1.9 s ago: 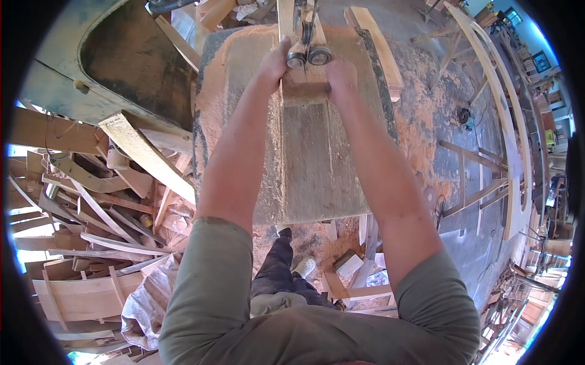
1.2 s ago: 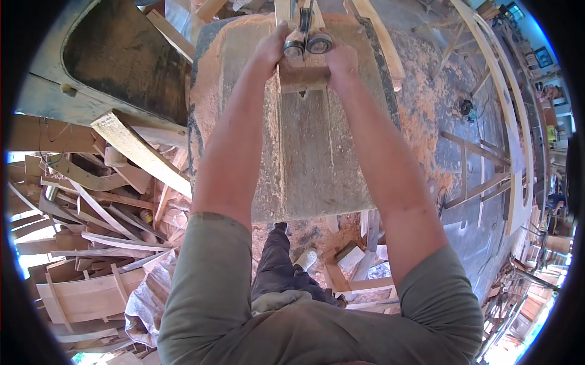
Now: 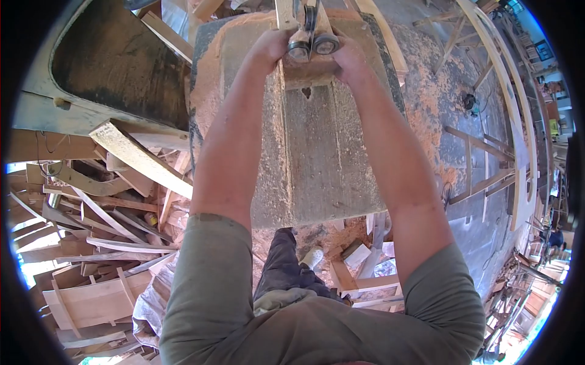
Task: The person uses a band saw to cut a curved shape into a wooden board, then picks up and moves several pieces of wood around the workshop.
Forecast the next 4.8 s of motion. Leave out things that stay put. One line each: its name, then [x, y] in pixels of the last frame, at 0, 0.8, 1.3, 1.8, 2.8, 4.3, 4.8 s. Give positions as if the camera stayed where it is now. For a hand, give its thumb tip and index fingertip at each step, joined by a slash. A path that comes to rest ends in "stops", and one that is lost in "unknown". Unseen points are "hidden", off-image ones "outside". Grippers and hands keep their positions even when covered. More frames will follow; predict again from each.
long curved wooden beam: [286, 14] [283, 8] [267, 23] [267, 100] [270, 177] [273, 182] [273, 182]
long sawn wooden beam: [324, 20] [322, 22] [334, 31] [370, 102] [411, 303] outside outside
left hand: [296, 31]/[301, 37] [295, 35]/[298, 38] [275, 64]/[272, 63] [274, 187]/[266, 170] [275, 254]/[274, 229] [355, 303]/[350, 295] [353, 336]/[355, 323]
right hand: [317, 37]/[317, 23] [320, 41]/[318, 27] [341, 64]/[341, 46] [383, 200]/[385, 162] [370, 298]/[383, 289] outside outside

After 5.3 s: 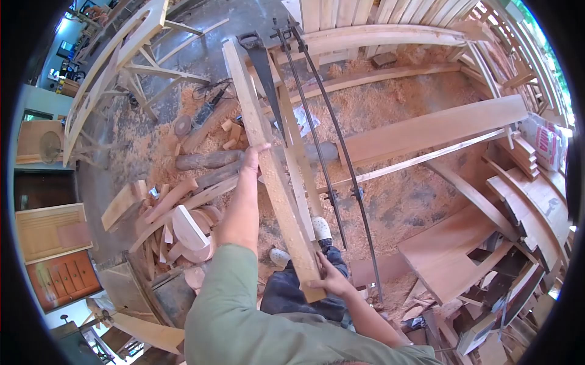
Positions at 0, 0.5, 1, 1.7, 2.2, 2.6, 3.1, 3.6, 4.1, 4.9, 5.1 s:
long curved wooden beam: [146, 332] [146, 332] [146, 332] [146, 332] [146, 332] [147, 319] [135, 307] [123, 259] [141, 237] [119, 262] [117, 254]
long sawn wooden beam: [271, 173] [269, 163] [260, 149] [238, 159] [238, 159] [238, 159] [238, 159] [238, 159] hidden hidden hidden
left hand: [267, 145]/[269, 142] [261, 139]/[264, 137] [293, 197]/[289, 195] [238, 312]/[245, 309] [181, 324]/[187, 310] [211, 302]/[215, 292] [141, 296]/[145, 285] [119, 249]/[130, 240] [178, 356]/[177, 345] [145, 328]/[157, 322] [141, 325]/[151, 311]
right hand: [308, 287]/[316, 255] [291, 269]/[302, 245] [297, 246]/[303, 235] [325, 218]/[330, 213] [223, 316]/[200, 295] [230, 281]/[216, 261] [260, 150]/[263, 123] [110, 161]/[117, 162] [103, 125]/[117, 122] [109, 127]/[123, 128] [106, 131]/[119, 133]

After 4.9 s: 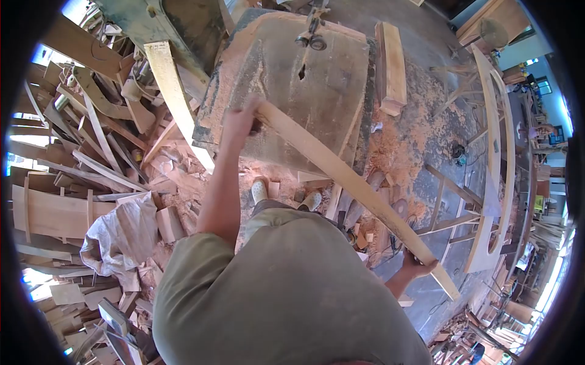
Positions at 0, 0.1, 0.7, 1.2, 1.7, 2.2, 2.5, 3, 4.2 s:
long curved wooden beam: [358, 187] [366, 186] [389, 131] [393, 117] [390, 110] [389, 109] [390, 108] [390, 107] [393, 102]
left hand: [256, 101]/[255, 120] [265, 111]/[273, 127] [352, 86]/[335, 98] [358, 78]/[336, 93] [355, 74]/[335, 91] [357, 73]/[338, 90] [357, 72]/[338, 90] [357, 72]/[338, 91] [356, 69]/[341, 86]
right hand: [437, 261]/[429, 250] [442, 249]/[434, 238] [467, 184]/[459, 178] [470, 160]/[462, 154] [472, 149]/[464, 146] [471, 148]/[462, 142] [472, 148]/[463, 144] [472, 149]/[461, 143] [472, 139]/[464, 135]

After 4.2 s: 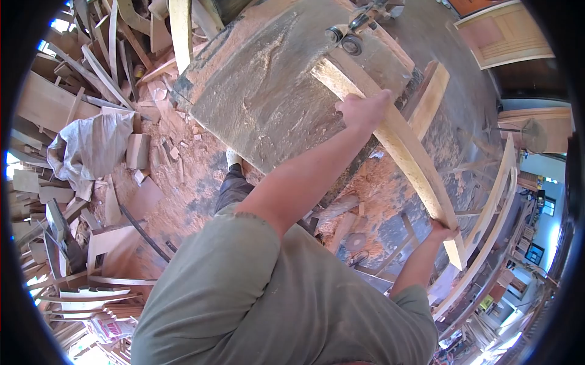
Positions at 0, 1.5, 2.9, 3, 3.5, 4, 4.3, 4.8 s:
long curved wooden beam: [404, 146] [408, 142] [412, 137] [413, 135] [409, 165] [358, 285] [332, 309] outside
left hand: [384, 95]/[358, 103] [391, 91]/[360, 99] [395, 85]/[367, 93] [399, 84]/[371, 88] [398, 100]/[374, 101] [257, 177]/[263, 163] [187, 144]/[207, 150] [240, 250]/[270, 232]
right hand: [459, 226]/[453, 216] [463, 220]/[457, 210] [466, 215]/[460, 208] [464, 216]/[459, 209] [444, 252]/[442, 242] [395, 331]/[398, 320] [371, 350]/[379, 334] [271, 352]/[374, 362]

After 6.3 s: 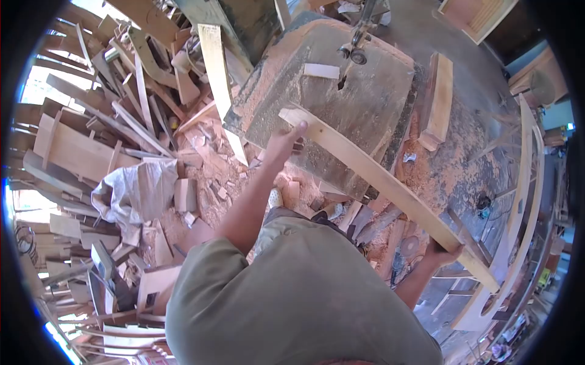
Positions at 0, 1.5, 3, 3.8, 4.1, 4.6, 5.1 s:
long curved wooden beam: [388, 185] [418, 145] [418, 135] [419, 130] [422, 129] stops
left hand: [302, 123]/[300, 136] [388, 102]/[376, 115] [390, 94]/[382, 106] [390, 91]/[383, 103] stops
right hand: [464, 243]/[456, 229] [486, 197]/[478, 191] [489, 183]/[480, 176] [491, 174]/[481, 168] [491, 171]/[482, 165] [492, 166]/[483, 161] [493, 165]/[484, 162]

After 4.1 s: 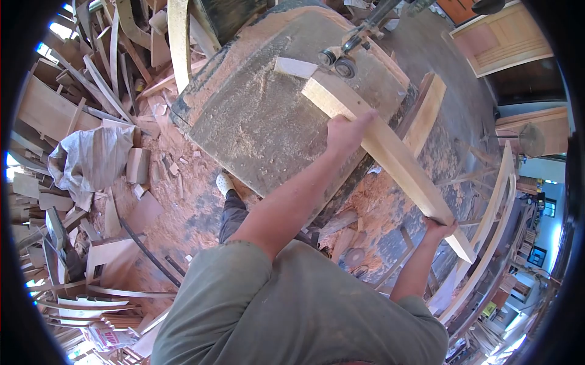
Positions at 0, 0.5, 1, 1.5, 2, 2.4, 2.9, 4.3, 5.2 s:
long curved wooden beam: [395, 160] [397, 157] [399, 156] [400, 155] [400, 155] [401, 154] [402, 153] [396, 208] [298, 354]
small rectangular wood offcut: [295, 68] [295, 68] [295, 68] [295, 68] [295, 68] [295, 68] [295, 68] [295, 68] [226, 106]
small wedge-shaped wood offcut: hidden hidden hidden hidden hidden hidden hidden [301, 59] [239, 107]
left hand: [372, 114]/[360, 123] [373, 112]/[360, 123] [375, 111]/[363, 120] [376, 109]/[364, 118] [377, 107]/[363, 116] [378, 106]/[364, 113] [378, 105]/[364, 112] [267, 149]/[266, 152] [228, 109]/[229, 96]
right hand: [457, 219]/[448, 208] [459, 215]/[451, 204] [460, 214]/[452, 206] [461, 213]/[452, 203] [461, 214]/[452, 204] [460, 213]/[452, 203] [460, 213]/[452, 203] [428, 284]/[425, 274] outside

